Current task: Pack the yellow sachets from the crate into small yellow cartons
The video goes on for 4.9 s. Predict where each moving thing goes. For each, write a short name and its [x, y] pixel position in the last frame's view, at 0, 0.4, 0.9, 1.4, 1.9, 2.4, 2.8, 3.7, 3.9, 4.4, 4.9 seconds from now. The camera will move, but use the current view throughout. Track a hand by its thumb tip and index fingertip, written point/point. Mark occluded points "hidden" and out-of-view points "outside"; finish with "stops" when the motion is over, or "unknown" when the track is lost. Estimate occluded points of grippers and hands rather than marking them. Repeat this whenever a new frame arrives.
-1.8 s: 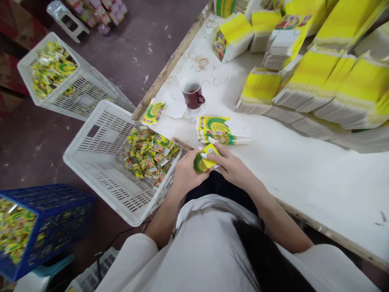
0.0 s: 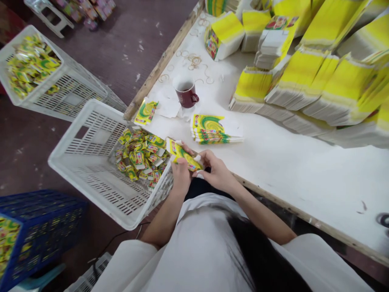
yellow carton with green swirl: [185, 156] [198, 158] [210, 161] [208, 160] [203, 159] [203, 160] [205, 156] hidden hidden hidden hidden
yellow carton with green swirl: [211, 125] [211, 125] [211, 125] [211, 125] [211, 125] [211, 125] [211, 125] [183, 156] [177, 157] [199, 161] [207, 163]
left hand: [177, 155]/[187, 146] [180, 164]/[184, 141] [217, 172]/[205, 148] [210, 170]/[204, 145] [207, 171]/[202, 152] [205, 171]/[201, 152] [207, 167]/[201, 149] unknown
right hand: [194, 172]/[200, 162] [220, 154]/[214, 157] [214, 156]/[212, 141] [211, 161]/[206, 142] [215, 164]/[207, 161] [214, 166]/[207, 161] [210, 161]/[212, 141] [198, 170]/[203, 163] [186, 179]/[194, 166] [218, 156]/[212, 161] [208, 154]/[203, 148]

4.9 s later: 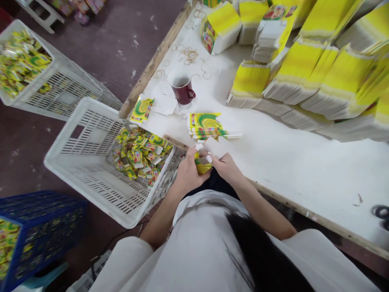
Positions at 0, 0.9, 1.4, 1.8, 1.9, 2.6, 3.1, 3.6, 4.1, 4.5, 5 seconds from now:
yellow carton with green swirl: [204, 161] [201, 157] [200, 155] [199, 154] [198, 155] hidden hidden hidden hidden hidden hidden
yellow carton with green swirl: [206, 122] [206, 122] [206, 122] [206, 122] [206, 122] [207, 123] [191, 144] [194, 151] [202, 159] [207, 164] [204, 153]
left hand: [209, 169]/[198, 148] [202, 167]/[197, 150] [206, 167]/[198, 148] [195, 153]/[184, 141] [195, 153]/[184, 141] [143, 152]/[133, 148] [176, 159]/[184, 140] [180, 156]/[189, 148] [212, 170]/[200, 143] [214, 171]/[207, 152] [202, 165]/[197, 146]
right hand: [204, 152]/[199, 146] [212, 162]/[201, 160] [211, 160]/[203, 154] [209, 159]/[204, 152] [209, 160]/[204, 154] [216, 133]/[216, 121] [207, 152]/[212, 144] [202, 160]/[203, 153] [213, 158]/[209, 148] [207, 155]/[200, 141] [214, 154]/[207, 137]

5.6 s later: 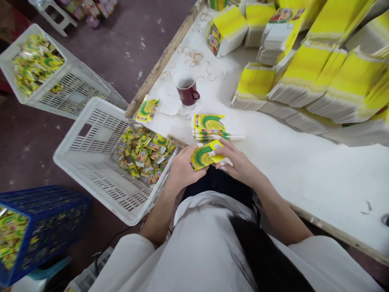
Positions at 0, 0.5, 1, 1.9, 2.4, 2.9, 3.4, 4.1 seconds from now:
yellow carton with green swirl: [205, 155] [147, 146] hidden hidden hidden hidden hidden hidden
yellow carton with green swirl: [210, 124] [210, 123] [191, 151] [199, 167] [208, 166] [206, 158] [204, 159] [202, 154]
left hand: [207, 166]/[202, 148] [166, 157]/[139, 145] [182, 162]/[190, 142] [200, 180]/[198, 144] [211, 174]/[206, 153] [204, 167]/[201, 150] [206, 169]/[201, 151] [196, 153]/[180, 141]
right hand: [216, 162]/[211, 153] [221, 133]/[221, 125] [207, 157]/[213, 151] [216, 160]/[211, 164] [210, 159]/[201, 147] [212, 160]/[206, 142] [217, 164]/[209, 160] [214, 161]/[208, 156]

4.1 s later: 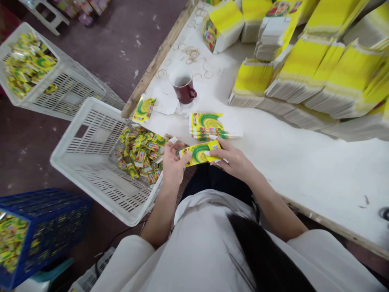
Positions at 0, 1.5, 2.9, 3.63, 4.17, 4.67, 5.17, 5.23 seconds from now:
yellow carton with green swirl: [208, 122] [181, 154] [203, 161] [198, 152] [197, 152] [195, 152] [175, 154] [172, 154]
left hand: [194, 152]/[177, 140] [165, 152]/[186, 143] [208, 172]/[203, 149] [195, 152]/[179, 141] [195, 151]/[179, 139] [193, 152]/[180, 141] [155, 154]/[142, 148] [168, 153]/[156, 146]
right hand: [212, 160]/[207, 155] [193, 172]/[198, 159] [206, 163]/[197, 145] [210, 155]/[204, 148] [208, 155]/[203, 150] [206, 155]/[205, 137] [217, 131]/[220, 128] [217, 132]/[222, 128]

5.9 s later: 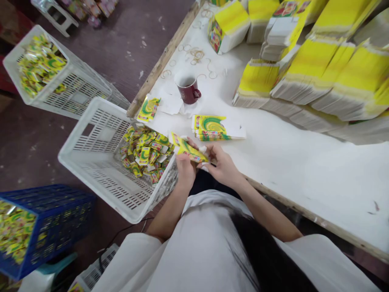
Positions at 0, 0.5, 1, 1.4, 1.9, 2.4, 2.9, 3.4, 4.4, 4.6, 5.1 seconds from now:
yellow carton with green swirl: [190, 150] [202, 158] [213, 165] [210, 156] [202, 151] [201, 149] [202, 151] hidden hidden hidden hidden
yellow carton with green swirl: [211, 125] [211, 125] [211, 125] [211, 125] [211, 125] [211, 125] [211, 125] [212, 125] [191, 152] [196, 154] [200, 157]
left hand: [178, 153]/[193, 143] [207, 182]/[203, 142] [219, 172]/[214, 152] [215, 165]/[202, 143] [198, 149]/[185, 140] [197, 147]/[185, 140] [199, 149]/[188, 143] [139, 150]/[122, 151] [192, 166]/[190, 139] [190, 153]/[189, 146] [194, 185]/[188, 137]
right hand: [199, 164]/[204, 154] [216, 158]/[209, 163] [210, 156]/[204, 144] [216, 156]/[209, 139] [215, 158]/[208, 148] [215, 155]/[210, 150] [209, 157]/[210, 146] [217, 130]/[223, 127] [211, 157]/[210, 151] [206, 162]/[204, 156] [219, 155]/[212, 161]

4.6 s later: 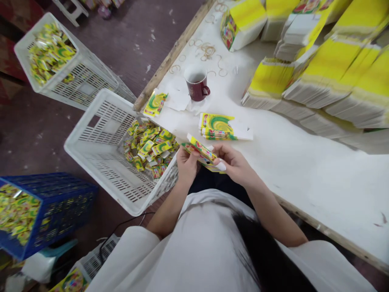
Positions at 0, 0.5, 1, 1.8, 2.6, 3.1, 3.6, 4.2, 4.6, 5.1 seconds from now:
yellow carton with green swirl: [202, 152] [206, 156] [217, 164] [208, 150] [176, 147] hidden hidden hidden hidden hidden
yellow carton with green swirl: [218, 125] [218, 125] [218, 125] [218, 125] [218, 125] [215, 128] [200, 149] [209, 159] [215, 160] [214, 154]
left hand: [196, 151]/[194, 144] [199, 183]/[195, 134] [221, 171]/[215, 148] [205, 149]/[192, 140] [171, 144]/[158, 141] [188, 153]/[182, 138] [195, 149]/[199, 143] [217, 170]/[207, 142] [221, 165]/[210, 148] [218, 164]/[207, 141]
right hand: [211, 161]/[209, 155] [225, 155]/[217, 160] [216, 150]/[213, 139] [220, 157]/[212, 144] [218, 144]/[222, 128] [221, 142]/[229, 135] [202, 164]/[207, 151] [218, 156]/[214, 147] [218, 147]/[213, 141] [213, 158]/[211, 138]

